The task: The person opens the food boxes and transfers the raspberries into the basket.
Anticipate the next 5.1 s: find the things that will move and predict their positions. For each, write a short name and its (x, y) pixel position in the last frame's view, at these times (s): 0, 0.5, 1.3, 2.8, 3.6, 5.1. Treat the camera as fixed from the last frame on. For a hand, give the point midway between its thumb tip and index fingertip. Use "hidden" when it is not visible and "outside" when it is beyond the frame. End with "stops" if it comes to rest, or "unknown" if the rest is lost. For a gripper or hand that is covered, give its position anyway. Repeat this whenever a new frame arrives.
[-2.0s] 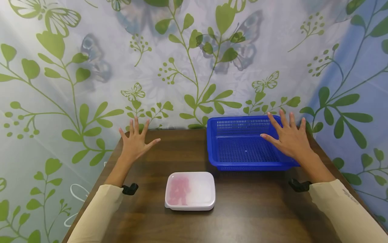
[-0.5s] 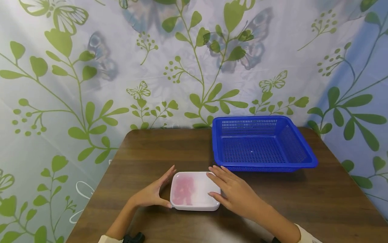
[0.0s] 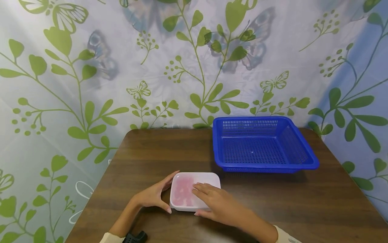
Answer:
translucent plastic lid: (195, 190) (195, 189) (197, 188) (198, 187) (198, 180) (212, 164)
right hand: (197, 203) (195, 202) (194, 202) (189, 200) (187, 191) (222, 150)

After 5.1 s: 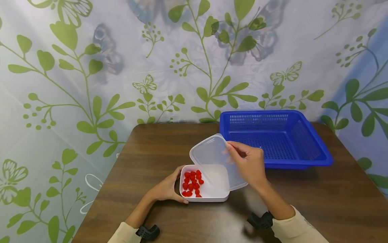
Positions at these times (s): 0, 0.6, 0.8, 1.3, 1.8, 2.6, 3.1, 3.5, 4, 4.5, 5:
translucent plastic lid: (219, 161) (243, 185) (251, 193) (260, 200) (262, 204) (261, 197) stops
left hand: (191, 184) (190, 184) (190, 183) (190, 183) (191, 182) (188, 177) stops
right hand: (229, 146) (245, 159) (248, 168) (253, 176) (255, 181) (252, 176) (249, 174) (236, 177) (218, 179) (207, 177) (204, 181)

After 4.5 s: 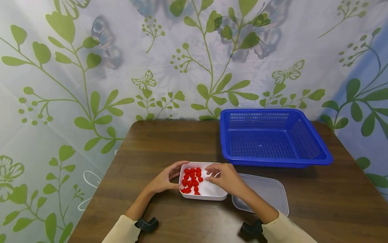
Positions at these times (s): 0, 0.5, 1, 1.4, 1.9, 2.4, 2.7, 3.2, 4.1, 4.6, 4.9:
red raspberry: (201, 179) (201, 179) (200, 178) (200, 178) (201, 178) (200, 174) (202, 170) (216, 156) (246, 140) (250, 134) (249, 135)
right hand: (208, 176) (205, 180) (204, 181) (204, 181) (204, 181) (203, 178) (206, 172) (219, 159) (249, 142) (255, 136) (254, 136)

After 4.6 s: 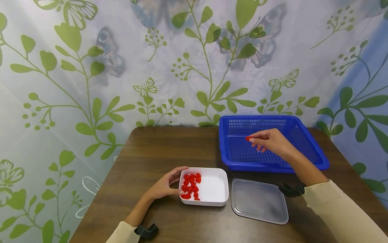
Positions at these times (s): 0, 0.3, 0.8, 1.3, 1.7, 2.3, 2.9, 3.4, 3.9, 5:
red raspberry: (248, 138) (247, 140) (247, 143) (248, 148) (249, 151) stops
right hand: (253, 140) (253, 141) (251, 144) (253, 148) (255, 152) (254, 145) (251, 142) (239, 156) (223, 169) (202, 183)

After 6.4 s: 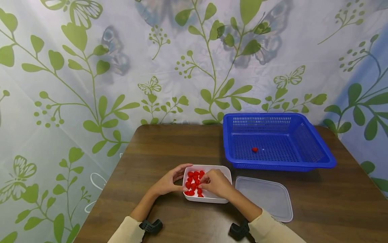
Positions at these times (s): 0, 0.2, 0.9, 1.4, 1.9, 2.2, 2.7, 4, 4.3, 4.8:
red raspberry: (199, 191) (199, 191) (200, 190) (200, 190) (198, 181) (200, 175) (204, 169) (226, 149) (231, 147) (238, 143)
right hand: (202, 186) (201, 186) (202, 187) (202, 186) (203, 182) (204, 178) (207, 170) (229, 150) (234, 147) (242, 144)

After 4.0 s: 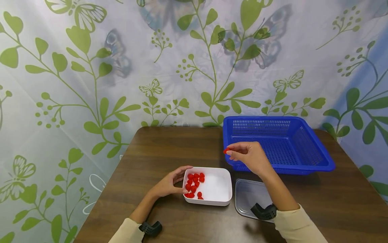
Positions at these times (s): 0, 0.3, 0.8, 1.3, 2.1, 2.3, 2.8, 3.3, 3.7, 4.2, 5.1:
red raspberry: (227, 151) (231, 148) (239, 145) (244, 145) (258, 147) (260, 147) (264, 151) (262, 159) (262, 159) (262, 159) hidden
right hand: (229, 152) (234, 149) (243, 146) (249, 146) (263, 148) (265, 148) (269, 154) (273, 156) (270, 152) (262, 148) (233, 166)

